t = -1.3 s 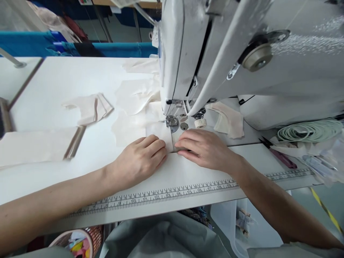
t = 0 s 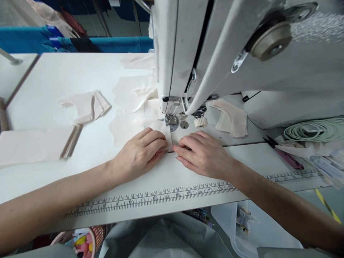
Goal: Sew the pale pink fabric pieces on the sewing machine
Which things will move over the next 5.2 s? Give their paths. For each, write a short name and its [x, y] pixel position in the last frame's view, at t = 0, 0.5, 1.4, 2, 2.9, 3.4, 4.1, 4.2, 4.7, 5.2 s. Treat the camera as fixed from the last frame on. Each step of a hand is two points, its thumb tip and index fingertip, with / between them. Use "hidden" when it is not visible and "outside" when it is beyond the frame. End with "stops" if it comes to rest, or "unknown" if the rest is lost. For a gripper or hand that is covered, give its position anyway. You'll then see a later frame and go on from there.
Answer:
left hand: [165, 148]/[168, 148] [166, 149]/[170, 147] [166, 150]/[170, 148] [167, 150]/[170, 148] [166, 152]/[170, 150] [165, 152]/[166, 151] [164, 154]/[166, 153] [165, 155]/[165, 154] [165, 153]/[164, 155] [165, 145]/[169, 140]
right hand: [179, 155]/[173, 148] [178, 156]/[175, 151] [179, 157]/[174, 152] [179, 157]/[174, 152] [185, 157]/[177, 154] [183, 156]/[174, 150] [180, 158]/[173, 154] [180, 157]/[174, 154] [180, 156]/[173, 152] [178, 146]/[171, 141]

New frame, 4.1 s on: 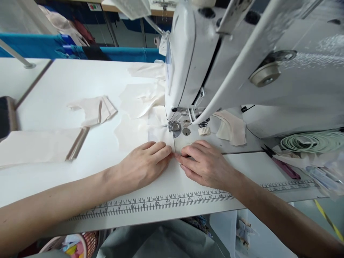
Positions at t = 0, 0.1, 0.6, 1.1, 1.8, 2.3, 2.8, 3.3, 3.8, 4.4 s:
pale pink layered fabric panel: [147, 133] [147, 133] [147, 132] [146, 126] [144, 120] [145, 121] [145, 117] [143, 117] [151, 116] [146, 120]
left hand: [167, 159]/[168, 158] [168, 160]/[168, 159] [168, 158]/[167, 160] [168, 151]/[172, 146] [165, 143]/[169, 135] [165, 143]/[170, 137] [164, 139]/[168, 133] [165, 140]/[169, 131] [146, 104]/[150, 96] [87, 119]/[88, 124]
right hand: [182, 163]/[176, 159] [182, 163]/[176, 159] [183, 161]/[175, 158] [180, 152]/[174, 147] [179, 140]/[173, 133] [181, 141]/[176, 133] [188, 128]/[188, 131] [191, 130]/[191, 133] [191, 135]/[185, 130] [189, 138]/[179, 131]

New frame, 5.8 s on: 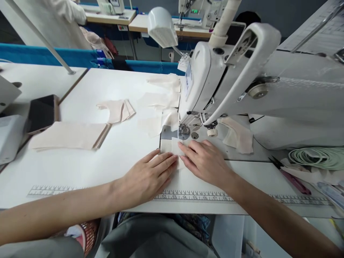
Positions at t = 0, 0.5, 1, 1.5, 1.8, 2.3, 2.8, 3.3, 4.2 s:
small curved pale pink fabric piece: [171, 150] [175, 153] [173, 155] [173, 155] [173, 154] [168, 159] [170, 159] [174, 155] hidden
long pale pink fabric piece: hidden [79, 134] [85, 138] [89, 147] [101, 168] [111, 187] [124, 188] [147, 185] [161, 160]
left hand: [172, 176]/[178, 164] [100, 141]/[103, 142] [86, 141]/[86, 144] [90, 143]/[90, 147] [126, 198]/[133, 174] [114, 216]/[126, 209] [125, 195]/[134, 183] [152, 178]/[149, 184] [174, 139]/[173, 141]
right hand: [181, 155]/[178, 143] [185, 155]/[180, 145] [187, 154]/[176, 149] [188, 155]/[177, 149] [188, 156]/[178, 148] [183, 172]/[169, 167] [181, 181]/[170, 177] [178, 200]/[164, 200] [184, 165]/[177, 170]

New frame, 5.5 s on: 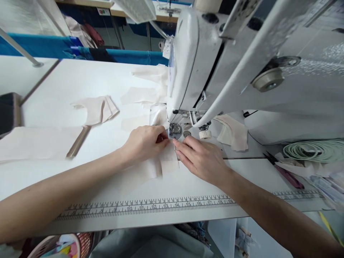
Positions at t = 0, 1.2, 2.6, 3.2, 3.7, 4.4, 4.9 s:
long pale pink fabric piece: [150, 164] [145, 166] [142, 154] stops
thin curved pale pink fabric piece: hidden hidden [233, 129] [244, 136] [242, 138] [260, 130] outside
left hand: [166, 139]/[163, 141] [122, 176]/[131, 166] unknown
right hand: [178, 150]/[173, 141] [178, 151]/[171, 142] [245, 144]/[243, 140] [250, 143]/[246, 143] [253, 142]/[245, 145] [277, 133]/[262, 133] outside

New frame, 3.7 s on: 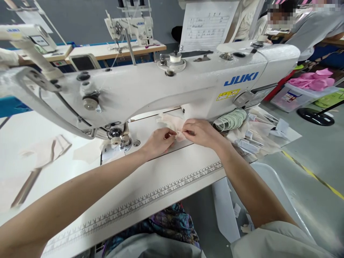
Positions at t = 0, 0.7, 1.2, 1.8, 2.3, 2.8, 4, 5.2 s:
long pale pink fabric piece: [100, 175] [100, 175] [100, 175] [100, 175] [100, 175] [100, 175] [100, 175] [80, 183]
thin curved pale pink fabric piece: [177, 131] [183, 122] [192, 136] [114, 210] [94, 190] [111, 169] [113, 166] [116, 162]
left hand: [174, 137]/[176, 137] [177, 130]/[177, 131] [176, 134]/[182, 129] [115, 198]/[119, 199] [100, 166]/[101, 168] [112, 153]/[114, 155] [113, 153]/[114, 155] [118, 174]/[119, 158]
right hand: [186, 132]/[183, 136] [190, 120]/[186, 123] [202, 139]/[191, 137] [116, 197]/[120, 192] [98, 201]/[96, 200] [115, 181]/[112, 185] [125, 164]/[123, 160] [124, 165]/[123, 159]

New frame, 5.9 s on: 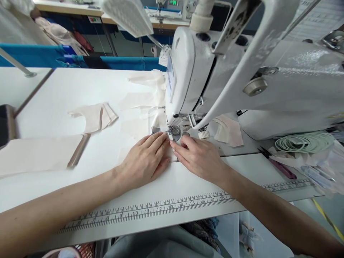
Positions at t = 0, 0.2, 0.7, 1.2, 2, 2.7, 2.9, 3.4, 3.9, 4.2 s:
left hand: [169, 158]/[170, 141] [170, 157]/[170, 140] [169, 156]/[169, 141] [167, 154]/[169, 140] [169, 161]/[170, 142] [166, 158]/[166, 160] [167, 158]/[166, 159] [167, 160]/[171, 158] stops
right hand: [177, 149]/[171, 142] [177, 149]/[171, 142] [177, 149]/[172, 141] [177, 147]/[172, 139] [187, 138]/[188, 139] [182, 162]/[178, 160] [183, 162]/[176, 159] stops

